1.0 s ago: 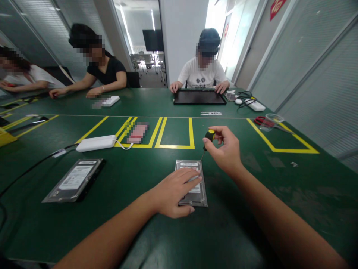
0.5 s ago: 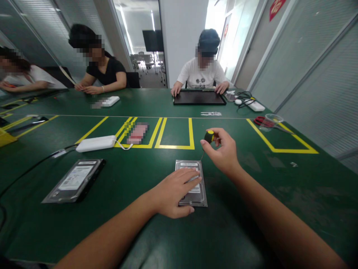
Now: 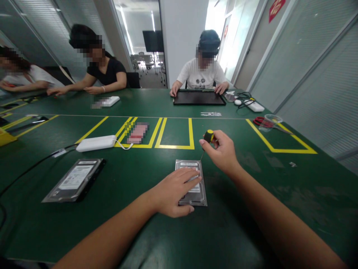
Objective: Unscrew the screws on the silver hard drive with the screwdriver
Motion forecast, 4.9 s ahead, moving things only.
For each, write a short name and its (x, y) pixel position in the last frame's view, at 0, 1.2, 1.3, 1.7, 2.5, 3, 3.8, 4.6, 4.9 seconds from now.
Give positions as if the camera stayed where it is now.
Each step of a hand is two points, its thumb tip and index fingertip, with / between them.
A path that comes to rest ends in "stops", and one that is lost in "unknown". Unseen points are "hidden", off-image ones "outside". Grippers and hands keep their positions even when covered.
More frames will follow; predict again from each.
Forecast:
black and yellow screwdriver: (206, 142) (216, 165) (218, 172) stops
right hand: (203, 141)/(205, 141) (219, 165)/(212, 158) (224, 171)/(214, 165) (226, 175)/(214, 171) (224, 175)/(213, 170) (231, 174)/(218, 167) (279, 165)/(281, 165) (298, 169)/(300, 167) (296, 167)/(297, 167)

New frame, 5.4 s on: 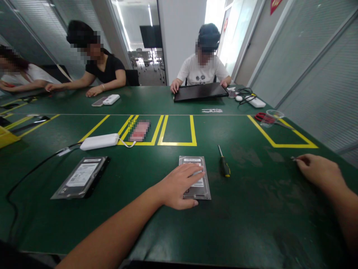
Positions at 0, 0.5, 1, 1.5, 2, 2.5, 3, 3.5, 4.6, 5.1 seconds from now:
small metal screw: hidden hidden hidden (297, 160) (259, 164) (204, 170) (200, 177) (200, 181) hidden hidden
left hand: (197, 206)/(207, 175) (197, 206)/(207, 174) (197, 206)/(207, 175) (197, 205)/(208, 175) (197, 205)/(207, 175) (200, 199)/(205, 172) (198, 183)/(198, 178) (198, 183)/(199, 181) (191, 175)/(192, 177) (190, 175)/(192, 176)
right hand: (297, 160)/(298, 162) (295, 160)/(297, 162) (299, 159)/(300, 163) (302, 159)/(302, 161) (264, 149)/(266, 152) (208, 170)/(208, 174) (202, 177)/(202, 181) (199, 179)/(201, 183) (202, 184)/(196, 184) (202, 183)/(197, 184)

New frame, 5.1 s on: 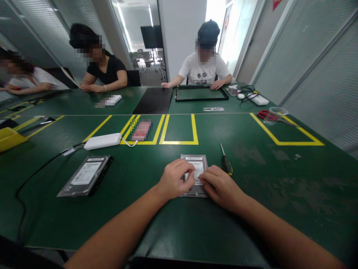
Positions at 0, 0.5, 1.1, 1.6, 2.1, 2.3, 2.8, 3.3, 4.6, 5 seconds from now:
black and yellow screwdriver: (226, 161) (226, 161) (226, 161) (226, 161) (226, 161) (226, 161) (226, 161) (226, 161) (225, 158) (233, 152)
left hand: (192, 173)/(194, 174) (187, 159)/(188, 161) (182, 170)/(183, 172) (183, 173)/(183, 174) (183, 173)/(183, 175) (183, 174)/(183, 175) (183, 174)/(183, 176) (183, 174)/(183, 174) (197, 200)/(204, 183) (189, 205)/(195, 171)
right hand: (204, 181)/(199, 182) (204, 182)/(200, 183) (204, 183)/(201, 185) (203, 184)/(200, 185) (202, 184)/(200, 186) (203, 184)/(200, 186) (202, 185)/(199, 186) (203, 184)/(200, 186) (224, 168)/(228, 163) (233, 156)/(237, 153)

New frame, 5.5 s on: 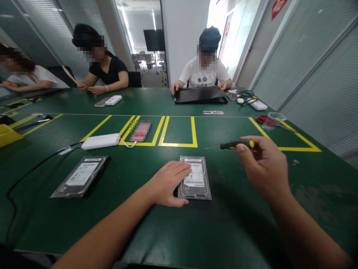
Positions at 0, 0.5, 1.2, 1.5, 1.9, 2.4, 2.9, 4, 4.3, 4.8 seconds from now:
black and yellow screwdriver: (231, 145) (217, 133) (203, 146) (195, 152) (189, 154) (188, 154) (188, 153) (187, 156) (184, 157) (182, 156)
left hand: (186, 204)/(194, 171) (188, 200)/(195, 168) (188, 196)/(191, 166) (185, 186)/(186, 166) (181, 176)/(179, 172) stops
right hand: (240, 145)/(241, 140) (226, 117)/(221, 119) (206, 141)/(203, 135) (197, 147)/(193, 141) (188, 151)/(187, 145) (188, 150)/(187, 145) (189, 149)/(188, 144) (187, 148)/(187, 145) (184, 149)/(182, 146) (181, 145)/(183, 146)

